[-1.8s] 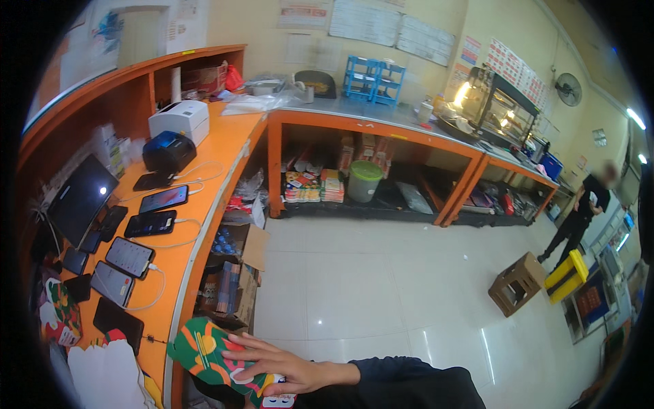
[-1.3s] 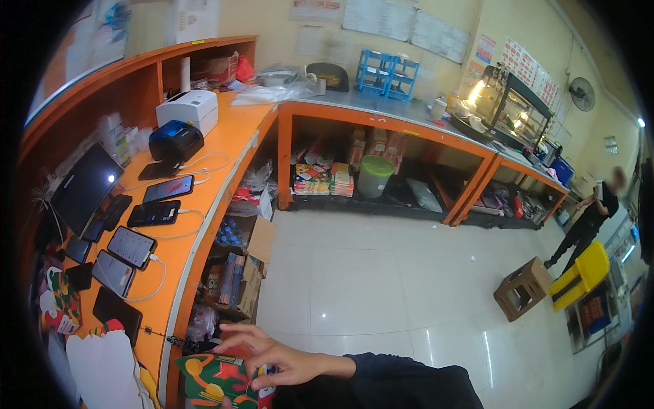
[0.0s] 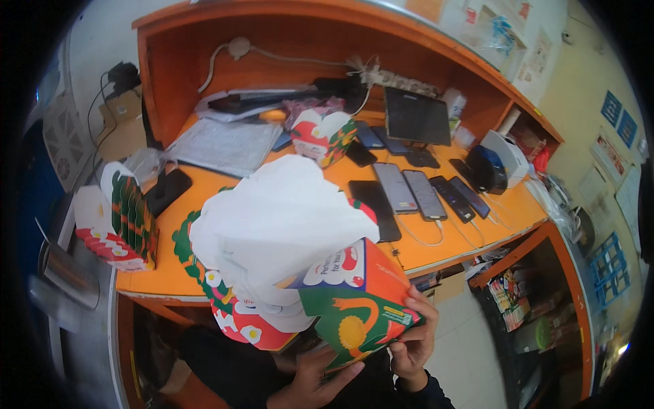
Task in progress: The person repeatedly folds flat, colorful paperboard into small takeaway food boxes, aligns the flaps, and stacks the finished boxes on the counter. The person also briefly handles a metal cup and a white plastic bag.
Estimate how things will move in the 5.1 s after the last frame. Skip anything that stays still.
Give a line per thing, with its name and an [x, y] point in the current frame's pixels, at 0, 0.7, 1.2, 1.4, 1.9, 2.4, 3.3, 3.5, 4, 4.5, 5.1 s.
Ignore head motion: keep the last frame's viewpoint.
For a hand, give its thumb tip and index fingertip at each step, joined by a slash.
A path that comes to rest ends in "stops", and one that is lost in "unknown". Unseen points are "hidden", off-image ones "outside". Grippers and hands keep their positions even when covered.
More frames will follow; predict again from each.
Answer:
green and orange paperboard takeaway box: [360, 302] [354, 304] [350, 296] [345, 293] [342, 290] [346, 288] [327, 279] [332, 281] [337, 290] stops
left hand: [353, 374]/[347, 346] [340, 361]/[351, 345] [335, 348]/[348, 325] [335, 342]/[338, 313] [331, 333]/[336, 313] [340, 343]/[336, 317] [330, 330]/[331, 306] [335, 332]/[338, 310] [352, 343]/[355, 321] unknown
right hand: [384, 346]/[395, 336] [394, 350]/[417, 318] [389, 335]/[401, 318] [380, 327]/[400, 316] [387, 330]/[410, 319] [400, 334]/[401, 291] [367, 316]/[388, 303] [372, 321]/[394, 305] [414, 317]/[383, 286] [405, 310]/[378, 288] [381, 309]/[384, 277]

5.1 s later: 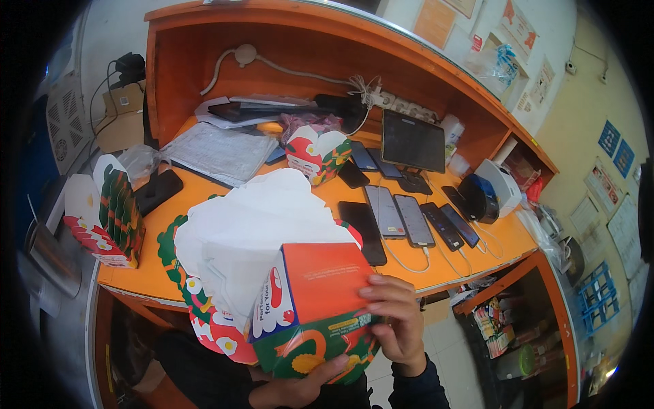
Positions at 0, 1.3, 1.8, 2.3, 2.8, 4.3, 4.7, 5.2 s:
green and orange paperboard takeaway box: [315, 312] [317, 298] [304, 313] [293, 315] [333, 295] [309, 315] [311, 316] [318, 317]
right hand: [359, 333]/[364, 302] [354, 336]/[369, 287] [354, 354]/[354, 310] [345, 344]/[347, 300] [345, 359]/[338, 317] [334, 320]/[333, 315] [350, 308]/[345, 292] [373, 320]/[350, 278]

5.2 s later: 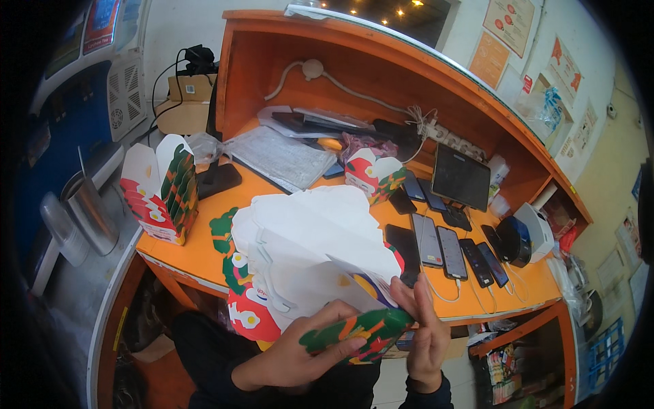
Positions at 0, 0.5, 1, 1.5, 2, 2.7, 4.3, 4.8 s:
green and orange paperboard takeaway box: [360, 319] [361, 324] [430, 240] [411, 215] [418, 208] stops
yellow and red paperboard takeaway box: [312, 240] [312, 240] [312, 240] [312, 240] [312, 240] [336, 251] [351, 177] [314, 160]
left hand: [361, 340]/[367, 323] [371, 382]/[390, 355] [347, 337]/[341, 283] [327, 311]/[321, 281] [317, 304]/[318, 286] [304, 290]/[309, 277] [315, 233]/[327, 212] [320, 222]/[309, 194]
right hand: [409, 327]/[395, 288] [389, 365]/[395, 312] [413, 297]/[459, 229] [400, 239]/[455, 209] [341, 314]/[338, 277] [340, 285]/[335, 277] [362, 219]/[359, 201] [349, 211]/[361, 205]

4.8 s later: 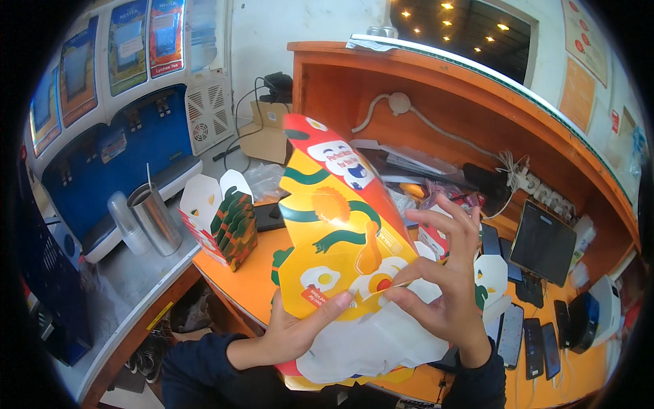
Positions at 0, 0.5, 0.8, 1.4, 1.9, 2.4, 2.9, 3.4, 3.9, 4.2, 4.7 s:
yellow and red paperboard takeaway box: [342, 240] [331, 231] [346, 236] [328, 269] [329, 276] [363, 276] [376, 293] [354, 298] [356, 305] [351, 311] [349, 305]
left hand: [345, 300]/[345, 266] [341, 302]/[342, 277] [337, 301]/[343, 280] [335, 305]/[356, 292] [344, 308]/[358, 289] [364, 337]/[377, 322] [365, 352]/[387, 321] [350, 311]/[368, 301] [357, 327]/[373, 307] [356, 331]/[372, 308] [353, 320]/[369, 299]
right hand: [384, 293]/[400, 290] [368, 307]/[383, 299] [374, 297]/[387, 295] [373, 317]/[389, 304] [367, 303]/[382, 251] [357, 333]/[358, 269] [409, 300]/[412, 286] [379, 317]/[358, 305] [386, 321]/[373, 314] [383, 327]/[369, 322] [377, 314]/[366, 300]

